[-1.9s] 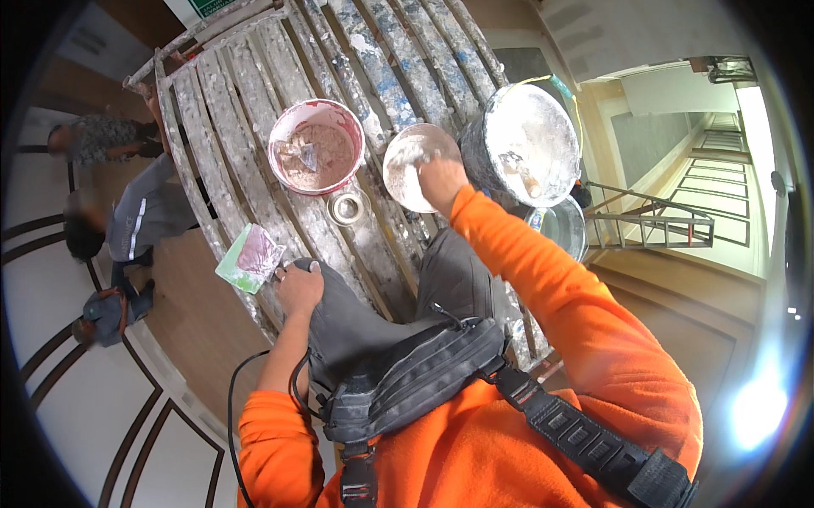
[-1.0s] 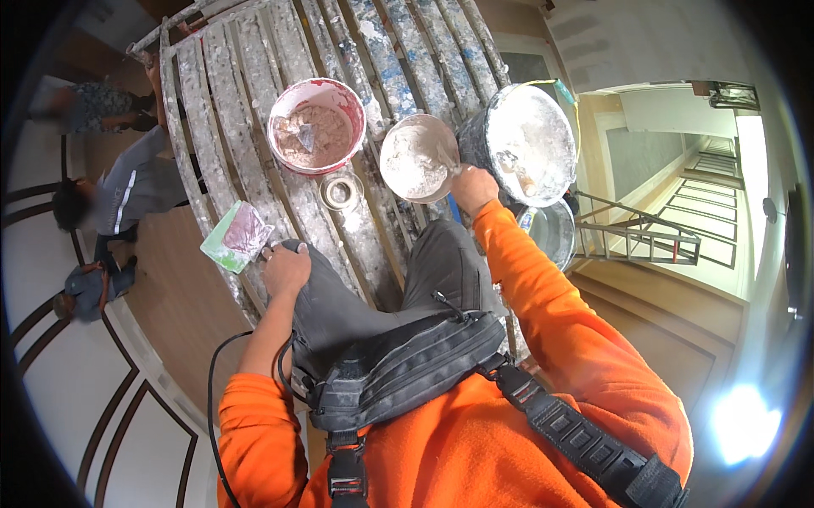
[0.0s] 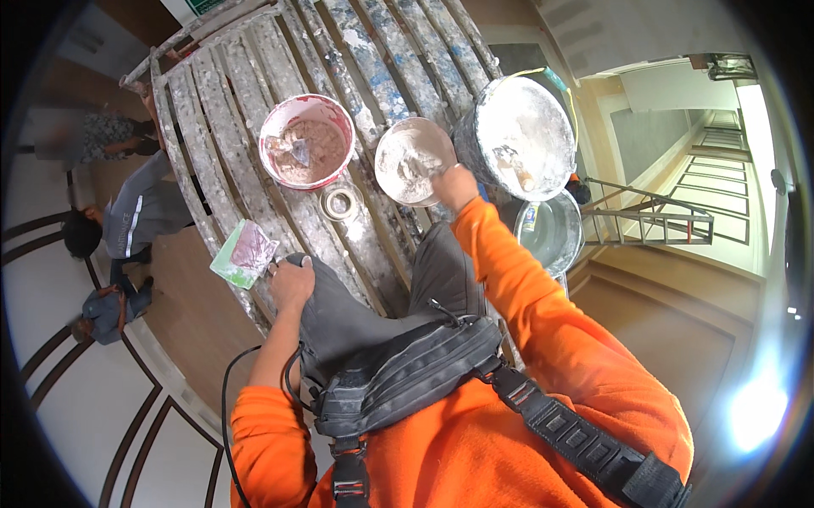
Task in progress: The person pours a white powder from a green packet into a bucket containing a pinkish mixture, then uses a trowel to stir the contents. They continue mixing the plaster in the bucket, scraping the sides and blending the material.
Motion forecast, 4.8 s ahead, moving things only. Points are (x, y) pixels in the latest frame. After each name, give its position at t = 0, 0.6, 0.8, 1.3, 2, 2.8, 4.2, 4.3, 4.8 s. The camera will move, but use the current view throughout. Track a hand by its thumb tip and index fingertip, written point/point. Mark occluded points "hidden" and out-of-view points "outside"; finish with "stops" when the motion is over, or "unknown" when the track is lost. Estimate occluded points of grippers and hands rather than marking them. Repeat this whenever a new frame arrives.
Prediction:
small metal mixing trowel: (427, 174) (427, 174) (399, 147) (415, 147) (403, 141) (407, 143) (425, 200) (427, 183) (427, 158)
left hand: (307, 262)/(283, 267) (305, 266)/(280, 270) (305, 260)/(281, 265) (306, 261)/(281, 266) (307, 261)/(281, 264) (306, 261)/(280, 265) (306, 260)/(282, 264) (306, 260)/(282, 264) (320, 249)/(305, 244)
right hand: (436, 177)/(441, 180) (437, 183)/(434, 178) (408, 164)/(408, 163) (429, 157)/(432, 155) (420, 154)/(419, 152) (418, 159)/(416, 157) (442, 196)/(438, 195) (437, 187)/(435, 186) (440, 164)/(446, 160)

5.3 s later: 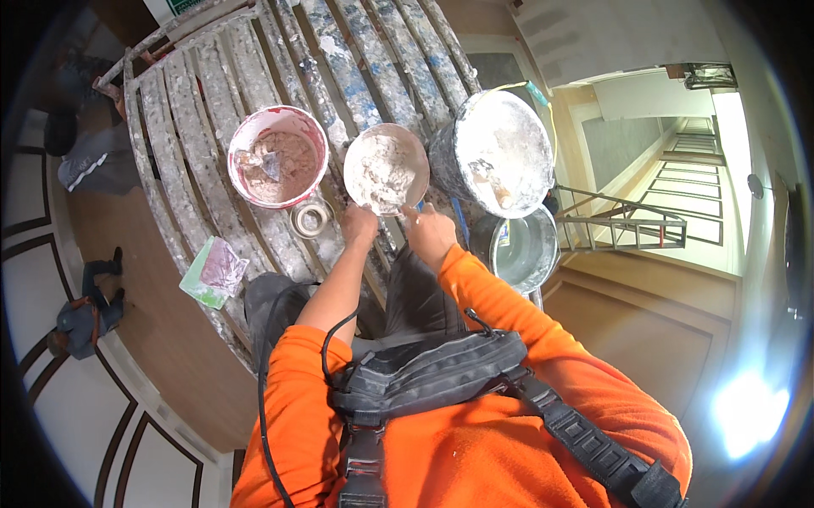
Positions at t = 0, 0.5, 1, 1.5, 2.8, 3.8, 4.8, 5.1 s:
small beige mixing bowl: (387, 169) (377, 170) (375, 171) (378, 175) (385, 180) (386, 186) stops
small metal mixing trowel: (402, 212) (384, 200) (379, 203) (401, 170) (407, 185) (385, 199) (409, 210) (393, 222)
left hand: (368, 204)/(366, 209) (351, 207)/(352, 204) (347, 203)/(343, 203) (357, 212)/(358, 208) (353, 213)/(349, 210) (356, 220)/(352, 214) (356, 222)/(350, 221) (360, 223)/(353, 222)
right hand: (407, 217)/(411, 209) (396, 203)/(396, 198) (391, 206)/(390, 199) (419, 176)/(415, 168) (416, 213)/(415, 193) (394, 218)/(391, 201) (407, 218)/(411, 204) (393, 229)/(400, 219)

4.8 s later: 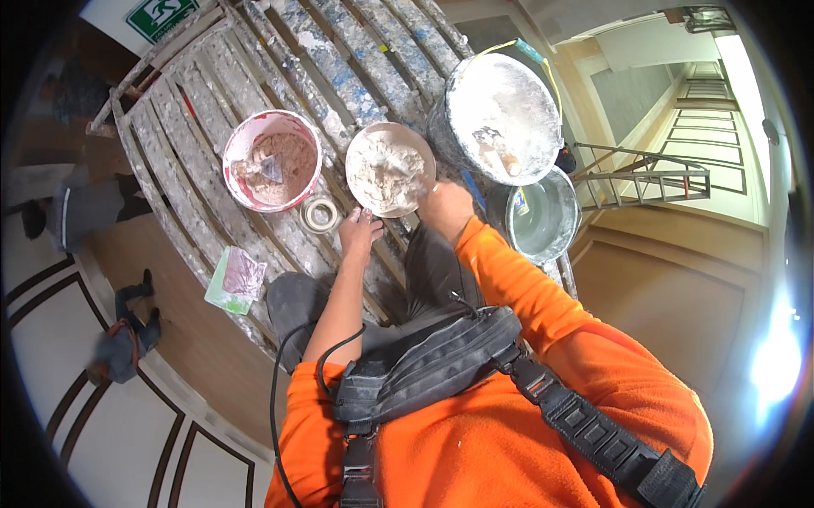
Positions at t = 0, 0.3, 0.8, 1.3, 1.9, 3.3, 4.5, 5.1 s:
small metal mixing trowel: (417, 190) (404, 204) (424, 195) (404, 199) (378, 169) (411, 186) (422, 204) (417, 184)
left hand: (367, 210)/(362, 209) (371, 209)/(366, 209) (377, 209)/(386, 208) (377, 214)/(375, 209) (378, 213)/(364, 196) (362, 200)/(357, 189) (370, 207)/(359, 185) (372, 206)/(364, 187)
right hand: (416, 199)/(419, 184) (404, 211)/(410, 201) (426, 201)/(432, 199) (410, 209)/(407, 194) (389, 185)/(391, 181) (429, 199)/(418, 188) (435, 212)/(430, 202) (421, 192)/(413, 181)

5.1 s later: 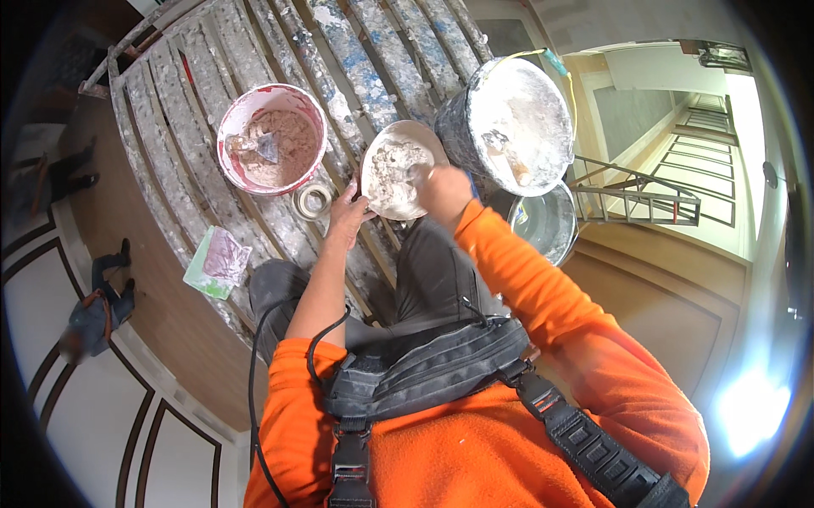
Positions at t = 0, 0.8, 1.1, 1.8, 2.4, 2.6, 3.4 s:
small metal mixing trowel: (418, 179) (409, 201) (435, 199) (401, 203) (428, 190) (388, 186) (420, 204)
right hand: (422, 188)/(414, 176) (421, 224)/(412, 197) (434, 206)/(437, 195) (422, 224)/(408, 201) (435, 206)/(417, 185) (413, 216)/(400, 205) (423, 220)/(436, 217)

